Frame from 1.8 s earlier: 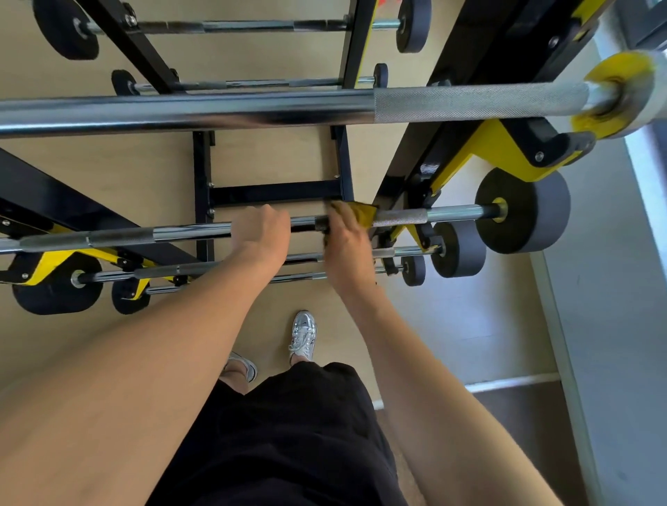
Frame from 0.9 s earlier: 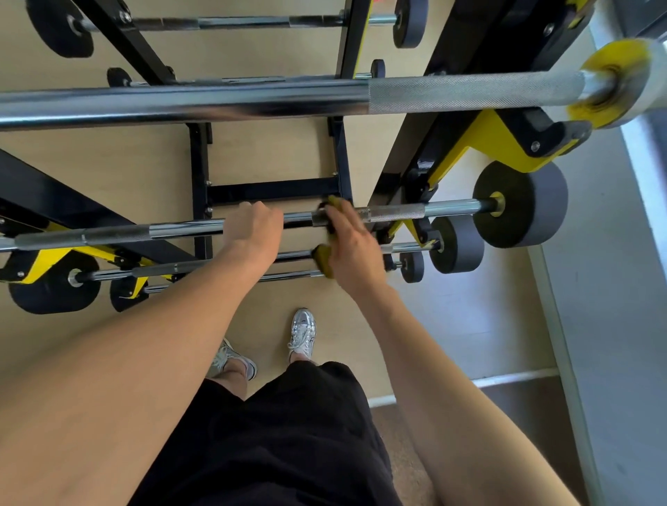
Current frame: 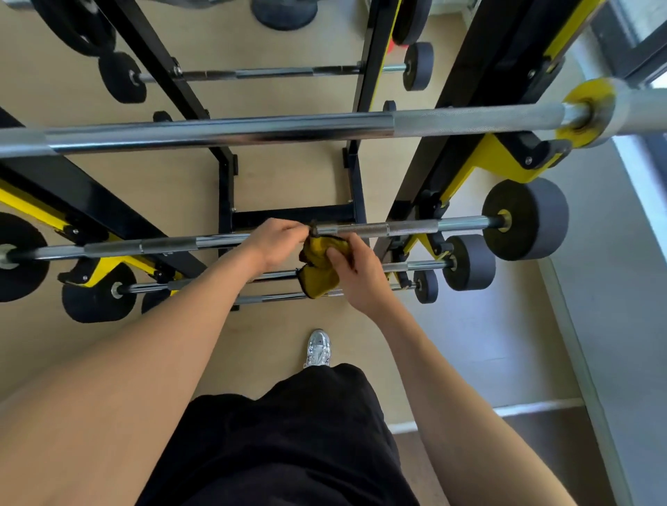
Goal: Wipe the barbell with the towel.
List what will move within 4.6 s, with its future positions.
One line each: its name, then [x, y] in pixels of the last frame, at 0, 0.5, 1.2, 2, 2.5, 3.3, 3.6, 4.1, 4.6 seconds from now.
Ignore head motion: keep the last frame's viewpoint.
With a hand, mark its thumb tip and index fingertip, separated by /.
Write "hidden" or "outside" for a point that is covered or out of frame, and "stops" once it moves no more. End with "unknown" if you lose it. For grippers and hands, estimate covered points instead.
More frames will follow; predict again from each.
yellow towel with dark edging: [321, 265] [254, 315] [246, 314] [273, 279] [275, 297] [279, 293] [316, 285] [300, 290] [265, 288]
left hand: [312, 229]/[316, 244] [215, 302]/[229, 290] [244, 294]/[257, 307] [266, 266]/[268, 264] [258, 273]/[262, 265] [238, 257]/[243, 259] [230, 266]/[235, 269] [235, 270]/[234, 277] [233, 278]/[235, 278]
right hand: [332, 248]/[331, 246] [288, 311]/[272, 307] [259, 316]/[257, 310] [279, 269]/[280, 268] [273, 275]/[278, 278] [255, 272]/[269, 281] [306, 264]/[308, 277] [289, 273]/[301, 272] [243, 275]/[250, 282]

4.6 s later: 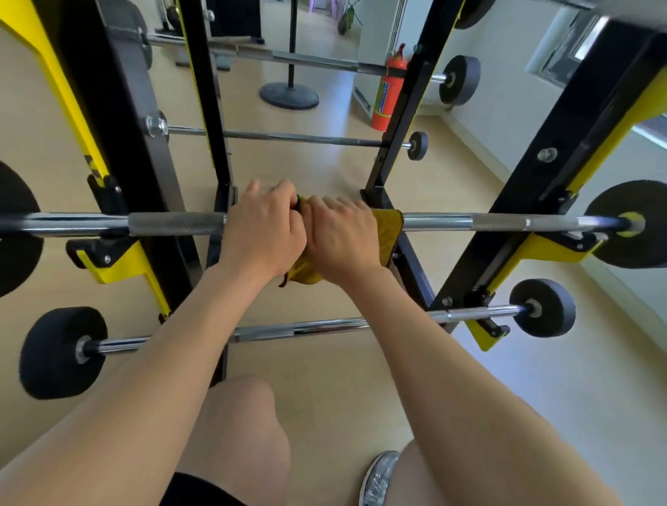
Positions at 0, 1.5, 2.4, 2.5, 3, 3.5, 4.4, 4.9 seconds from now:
yellow towel with dark edging: [349, 240] [198, 252] [24, 222] outside [23, 249] [123, 225] [224, 237] [186, 232]
left hand: [290, 206]/[291, 214] [77, 227]/[73, 220] outside outside outside [37, 212]/outside [114, 215]/[77, 173] [111, 216]/[80, 172]
right hand: [309, 207]/[317, 229] [148, 233]/[151, 202] outside outside [21, 236]/[15, 220] [135, 239]/[123, 233] [248, 240]/[239, 207] [198, 235]/[196, 211]

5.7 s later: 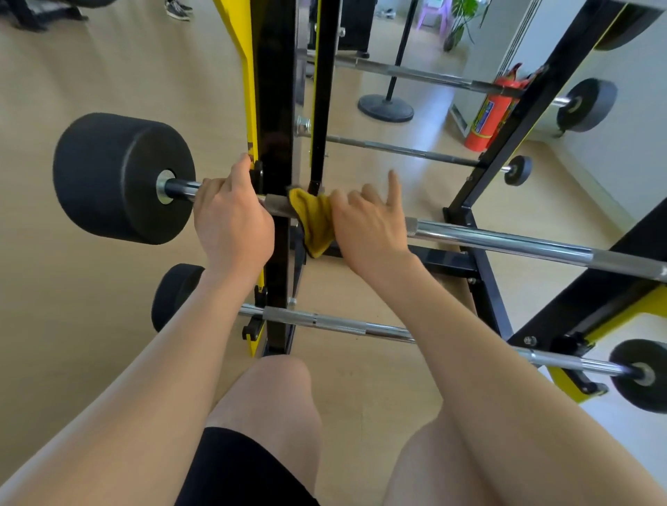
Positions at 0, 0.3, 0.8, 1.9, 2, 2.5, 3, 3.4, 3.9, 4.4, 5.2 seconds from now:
yellow towel with dark edging: [317, 219] [392, 233] [361, 228] [426, 239] [442, 239] [597, 260] [607, 250] [649, 249] [639, 274] [585, 267] [583, 272]
left hand: [251, 191]/[236, 152] [254, 192]/[237, 152] [252, 195]/[236, 152] [346, 196]/[360, 198] [399, 200]/[408, 204] [573, 235]/[557, 237] [573, 236]/[545, 251] [579, 232]/[540, 254] [571, 266]/[547, 252] [554, 260]/[545, 248] [558, 253]/[538, 246]
right hand: [344, 230]/[340, 211] [427, 241]/[425, 229] [397, 237]/[392, 222] [445, 247]/[433, 231] [470, 241]/[448, 228] [609, 269]/[644, 241] [597, 267]/[614, 234] [655, 248]/[652, 243] [659, 266]/[650, 246] [612, 254]/[595, 237] [613, 259]/[597, 240]

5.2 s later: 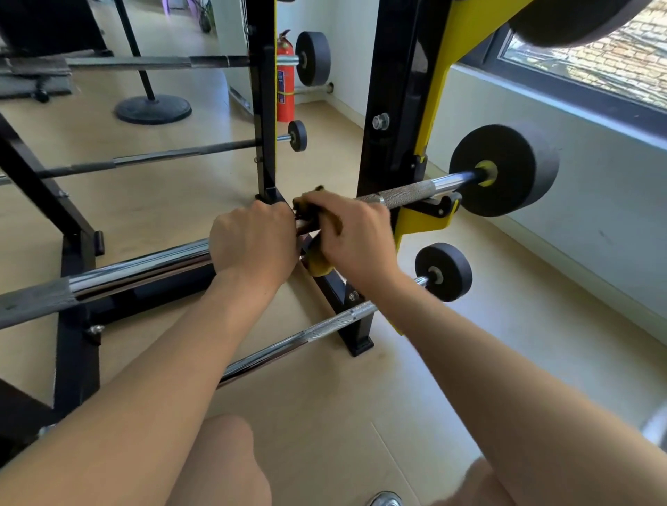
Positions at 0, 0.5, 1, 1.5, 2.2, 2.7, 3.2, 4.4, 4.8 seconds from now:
yellow towel with dark edging: [314, 238] [372, 217] [370, 207] [306, 229] [392, 187] [373, 211] [354, 262] [329, 341] [330, 330]
left hand: [294, 224]/[275, 225] [295, 233]/[280, 225] [294, 239]/[282, 231] [285, 221]/[277, 222] [296, 240]/[284, 233] [295, 233]/[281, 226] [309, 235]/[295, 218] [325, 323]/[322, 327] [310, 325]/[312, 318]
right hand: [329, 214]/[309, 200] [388, 191]/[376, 176] [379, 195]/[369, 180] [319, 222]/[300, 200] [391, 199]/[384, 183] [378, 207]/[375, 190] [371, 225]/[378, 204] [321, 290]/[311, 295] [352, 307]/[359, 294]

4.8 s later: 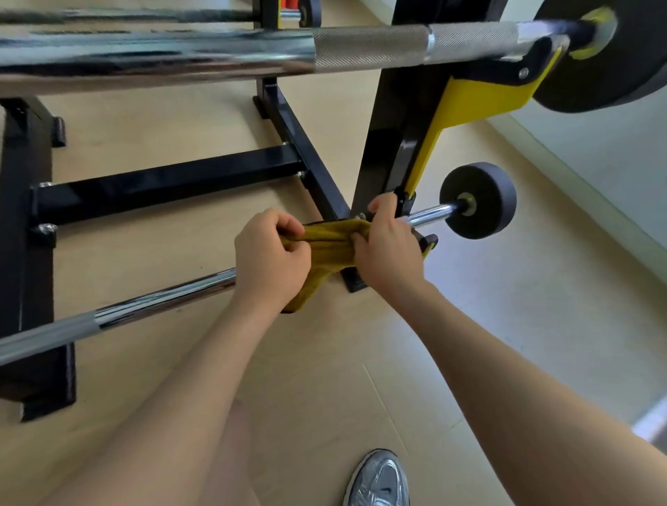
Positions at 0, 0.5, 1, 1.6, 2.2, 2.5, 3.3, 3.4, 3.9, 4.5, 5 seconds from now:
yellow towel with dark edging: [326, 250] [341, 247] [374, 236] [286, 266] [216, 286] [241, 295] [42, 380] [11, 373] [45, 361] outside outside
left hand: [299, 241]/[302, 231] [293, 240]/[297, 226] [310, 253]/[323, 241] [210, 242]/[237, 235] [137, 248]/[166, 241] [85, 268]/[121, 263] outside outside outside outside outside
right hand: [358, 226]/[370, 209] [301, 259]/[301, 246] [387, 249]/[391, 226] [231, 291]/[219, 285] [154, 318]/[145, 307] [195, 292]/[237, 281] outside outside outside outside outside

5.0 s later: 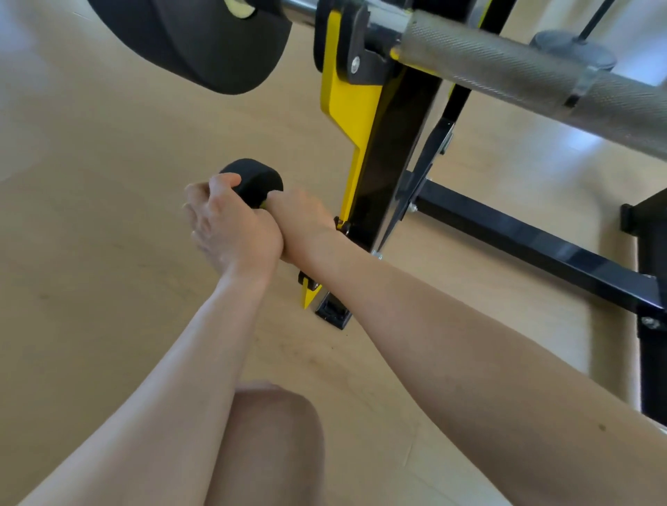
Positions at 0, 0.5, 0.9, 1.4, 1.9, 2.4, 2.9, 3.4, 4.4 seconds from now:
yellow towel with dark edging: [297, 250] [290, 261] [355, 296] [345, 280] [419, 295] [405, 319] [496, 372] outside outside
left hand: [238, 217]/[230, 177] [246, 211]/[262, 188] [306, 252]/[330, 237] [311, 252]/[327, 225] [316, 242]/[342, 242] [325, 233]/[323, 226] [510, 286]/[495, 303] [651, 375]/[635, 388] outside/[635, 432]
right hand: [278, 220]/[273, 219] [290, 231]/[288, 236] [364, 289]/[357, 267] [368, 282]/[363, 257] [338, 263]/[359, 263] [378, 310]/[391, 302] [465, 359]/[491, 356] outside outside

